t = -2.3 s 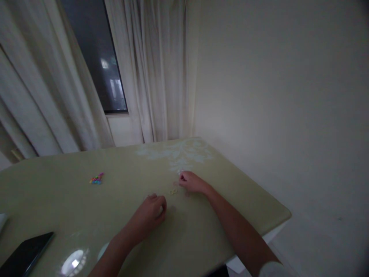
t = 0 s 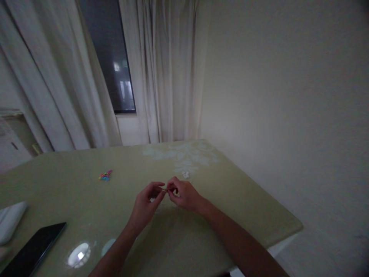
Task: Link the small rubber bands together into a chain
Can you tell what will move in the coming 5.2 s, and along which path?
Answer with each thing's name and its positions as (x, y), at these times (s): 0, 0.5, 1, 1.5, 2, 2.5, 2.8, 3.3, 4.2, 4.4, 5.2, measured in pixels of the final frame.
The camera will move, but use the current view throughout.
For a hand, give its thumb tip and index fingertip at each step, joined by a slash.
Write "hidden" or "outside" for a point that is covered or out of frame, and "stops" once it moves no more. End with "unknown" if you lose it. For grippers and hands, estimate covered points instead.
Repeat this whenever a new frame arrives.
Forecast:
left hand: (165, 191)/(164, 188) (163, 190)/(163, 189) (164, 189)/(160, 191) (164, 190)/(160, 192) (165, 190)/(162, 193) (164, 192)/(164, 192) (166, 192)/(164, 194) (166, 196)/(167, 197) (155, 198)/(160, 204) (153, 201)/(159, 204) (152, 204)/(157, 209)
right hand: (169, 194)/(167, 189) (176, 182)/(176, 182) (178, 192)/(178, 192) (178, 195)/(179, 194) (179, 199)/(177, 200) (182, 194)/(181, 194) (183, 192)/(182, 193) (169, 194)/(170, 196) (189, 190)/(187, 190) (179, 200)/(179, 197) (184, 183)/(184, 183)

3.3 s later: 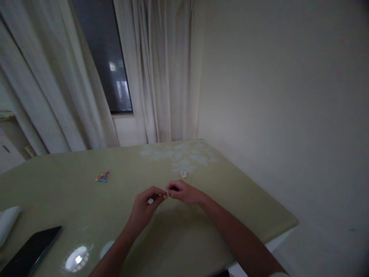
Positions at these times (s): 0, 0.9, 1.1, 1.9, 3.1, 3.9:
left hand: (165, 196)/(165, 197) (153, 199)/(158, 204) (152, 201)/(158, 205) (150, 204)/(156, 210) (151, 200)/(161, 199) (158, 191)/(160, 187)
right hand: (168, 194)/(168, 196) (187, 190)/(185, 189) (177, 200)/(177, 197) (182, 183)/(182, 183) (179, 185)/(180, 186) (190, 184)/(189, 184)

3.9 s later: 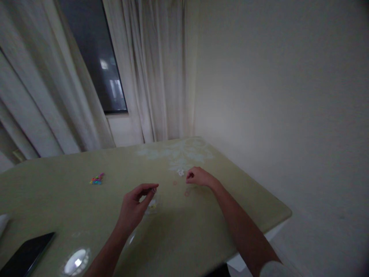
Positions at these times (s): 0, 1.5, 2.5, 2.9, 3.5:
pink rubber band: (187, 193) (187, 193) (160, 191) (162, 193) hidden
pink rubber band: (174, 183) (174, 183) (175, 184) (163, 191) hidden
left hand: (155, 190)/(156, 186) (159, 191)/(157, 192) (159, 192)/(160, 191) (161, 194)/(162, 194) (153, 186)/(152, 187)
right hand: (187, 181)/(187, 182) (188, 194)/(188, 192) (176, 184)/(177, 185) (162, 192)/(165, 193) (158, 188)/(158, 185)

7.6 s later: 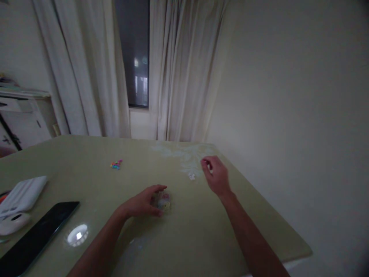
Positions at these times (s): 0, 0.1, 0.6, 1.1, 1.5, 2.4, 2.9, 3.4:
clear plastic box: (163, 203) (165, 202) (172, 200) stops
small translucent white plastic piece: (192, 176) (192, 176) (191, 179) (180, 193) (178, 193) (175, 194) (175, 191) (177, 192)
left hand: (161, 212)/(166, 189) (162, 210)/(166, 188) (172, 206)/(172, 188) (173, 206)/(175, 182) (172, 205)/(171, 179) (175, 204)/(175, 187) (172, 205)/(173, 190) (171, 203)/(177, 191)
right hand: (197, 168)/(196, 165) (193, 176)/(194, 170) (188, 184)/(191, 176) (181, 181)/(182, 191) (179, 187)/(176, 186) (176, 209)/(175, 193) stops

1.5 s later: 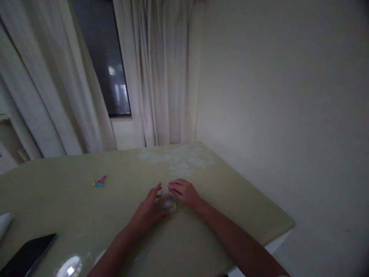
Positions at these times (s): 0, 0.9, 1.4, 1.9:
left hand: (165, 210)/(161, 184) (167, 209)/(166, 192) (165, 211)/(165, 195) (164, 209)/(169, 195)
right hand: (169, 191)/(167, 190) (170, 214)/(167, 197) stops

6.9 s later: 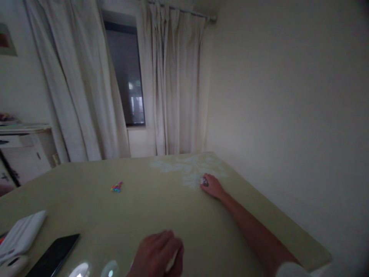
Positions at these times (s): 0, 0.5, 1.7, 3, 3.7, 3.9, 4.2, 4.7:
small translucent white plastic piece: (204, 182) (178, 218) (181, 215) (182, 216) (181, 214) (182, 215) (181, 214) (203, 190)
left hand: (177, 233)/(182, 237) (171, 229)/(174, 211) (172, 222)/(173, 203) unknown
right hand: (201, 186)/(200, 180) (179, 234)/(174, 203) (181, 229)/(180, 206) (182, 230)/(180, 206) (182, 229)/(178, 205) (182, 230)/(179, 204) (182, 230)/(179, 204) (200, 194)/(204, 184)

